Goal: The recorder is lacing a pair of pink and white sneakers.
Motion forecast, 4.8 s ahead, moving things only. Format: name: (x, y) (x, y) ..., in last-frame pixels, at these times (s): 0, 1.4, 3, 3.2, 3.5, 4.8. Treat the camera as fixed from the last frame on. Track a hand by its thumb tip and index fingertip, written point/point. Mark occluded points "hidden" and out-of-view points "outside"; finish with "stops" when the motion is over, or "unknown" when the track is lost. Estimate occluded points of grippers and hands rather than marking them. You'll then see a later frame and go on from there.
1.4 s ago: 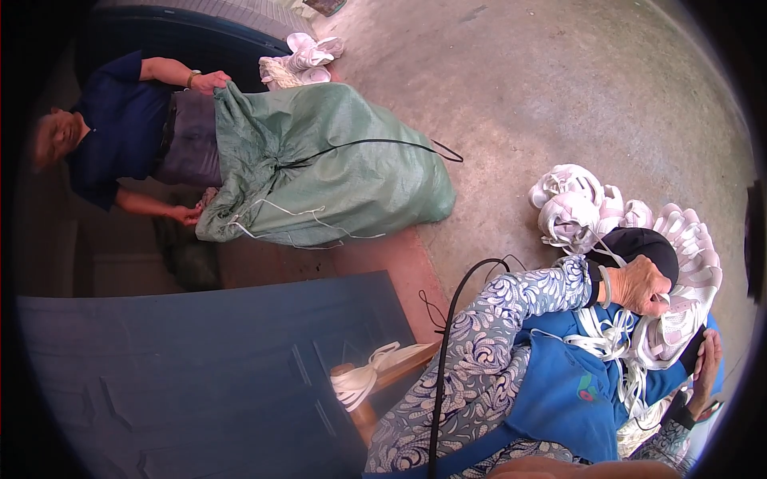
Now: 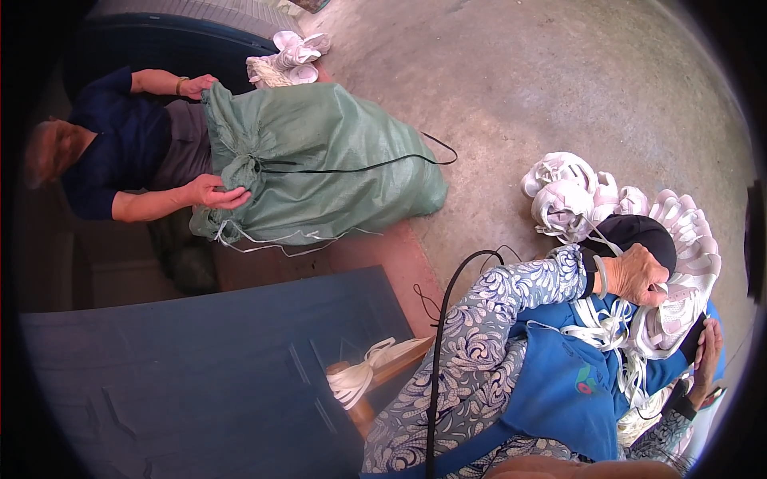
pink and white sneaker upper: (671, 311) (671, 311) (682, 289) (679, 293) stops
white shoelace: (658, 289) (638, 275) (660, 329) (652, 341) (663, 334) (688, 321)
left hand: (658, 297)/(647, 283) (643, 261)/(634, 260) (638, 363)/(622, 363) (623, 387)/(613, 387) (633, 373)/(621, 374) (671, 334)/(660, 357)
right hand: (711, 323)/(707, 322) (700, 314)/(693, 312) (671, 348)/(681, 333) (653, 350)/(668, 329) (645, 355)/(657, 346) (691, 341)/(675, 344)

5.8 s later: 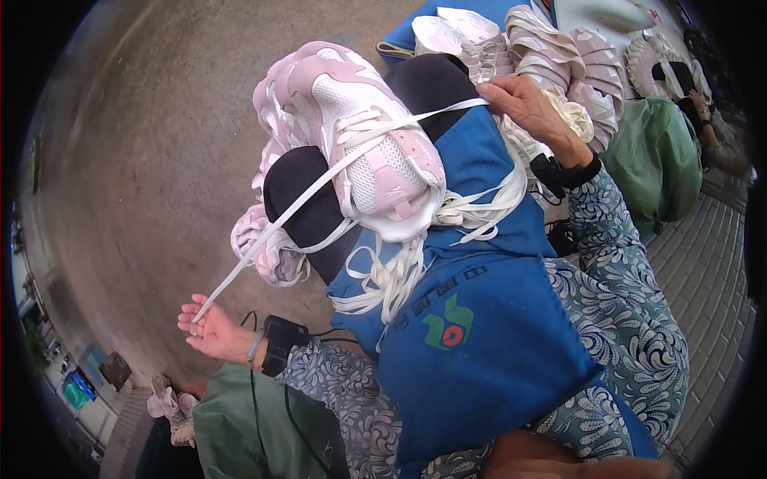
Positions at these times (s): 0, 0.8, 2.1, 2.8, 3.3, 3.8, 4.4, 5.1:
pink and white sneaker upper: (374, 150) (374, 150) (375, 151) (380, 152) (381, 151) (371, 149) (378, 148) (366, 124)
white shoelace: (369, 137) (362, 131) (360, 143) (369, 140) (371, 141) (366, 134) (367, 132) (340, 129)
left hand: (183, 337)/(179, 321) (236, 240)/(230, 215) (324, 189)/(321, 181) (327, 160)/(328, 156) (333, 160)/(329, 163) (351, 175)/(329, 144) (352, 171)/(341, 141) (347, 150)/(340, 141)
right hand: (479, 90)/(483, 102) (479, 238)/(486, 228) (417, 125)/(428, 116) (420, 117)/(430, 121) (419, 121)/(430, 122) (417, 155)/(428, 132) (424, 142)/(418, 131) (367, 149)/(374, 141)

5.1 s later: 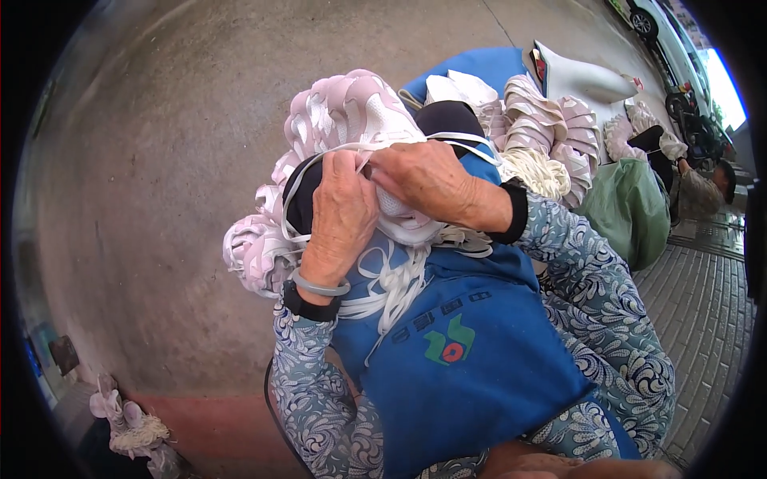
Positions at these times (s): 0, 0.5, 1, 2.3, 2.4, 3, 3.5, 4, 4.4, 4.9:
pink and white sneaker upper: (389, 150) (399, 168) (399, 168) (399, 168) (399, 168) (398, 169) (390, 172) (392, 177) (396, 177) (392, 170)
white shoelace: (366, 148) (393, 153) (435, 210) (408, 231) (414, 231) (393, 230) (413, 232) (391, 232) (376, 216) (388, 205)
left hand: (369, 168)/(364, 158) (366, 187)/(360, 188) (491, 274)/(492, 268) (340, 170)/(338, 178) (351, 179)/(354, 192) (418, 262)/(427, 271) (440, 330)/(443, 328) (418, 314)/(418, 325) (413, 406)/(411, 402) (425, 392)/(426, 390)
right hand: (385, 172)/(391, 167) (435, 201)/(446, 201) (519, 264)/(517, 266) (490, 303)/(500, 293) (480, 319)/(488, 307) (439, 165)/(429, 143) (420, 155)/(419, 147) (409, 147)/(410, 138) (425, 162)/(429, 152) (467, 259)/(450, 251)

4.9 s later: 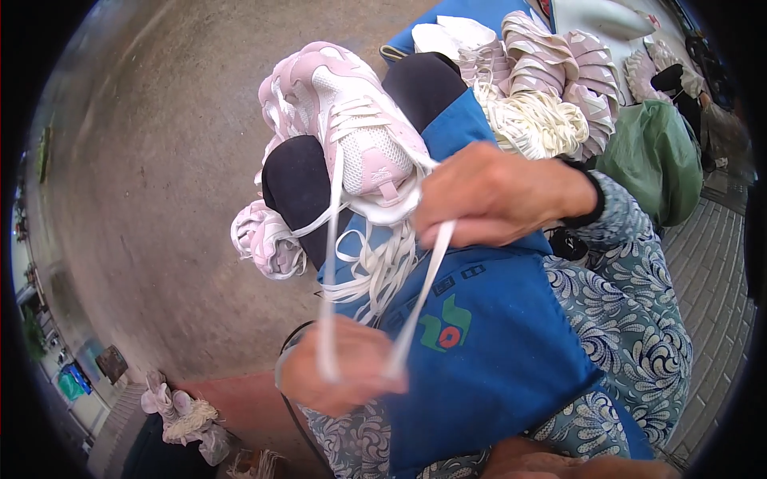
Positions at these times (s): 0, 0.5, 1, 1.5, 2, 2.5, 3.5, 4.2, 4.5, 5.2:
pink and white sneaker upper: (367, 141) (367, 141) (367, 141) (363, 144) (367, 142) (370, 148) (371, 152) (369, 125) (340, 117) (337, 106)
white shoelace: (336, 198) (354, 144) (358, 122) (355, 126) (359, 124) (362, 129) (361, 129) (336, 181) (330, 198) (421, 102)
left hand: (382, 393)/(393, 386) (156, 371)/(158, 347) (213, 297)/(193, 264) (370, 228)/(372, 220) (364, 198)/(384, 204) (366, 188)/(386, 195) (368, 192)/(394, 199) (371, 193)/(387, 210) (358, 193)/(372, 219) (344, 182)/(372, 191)

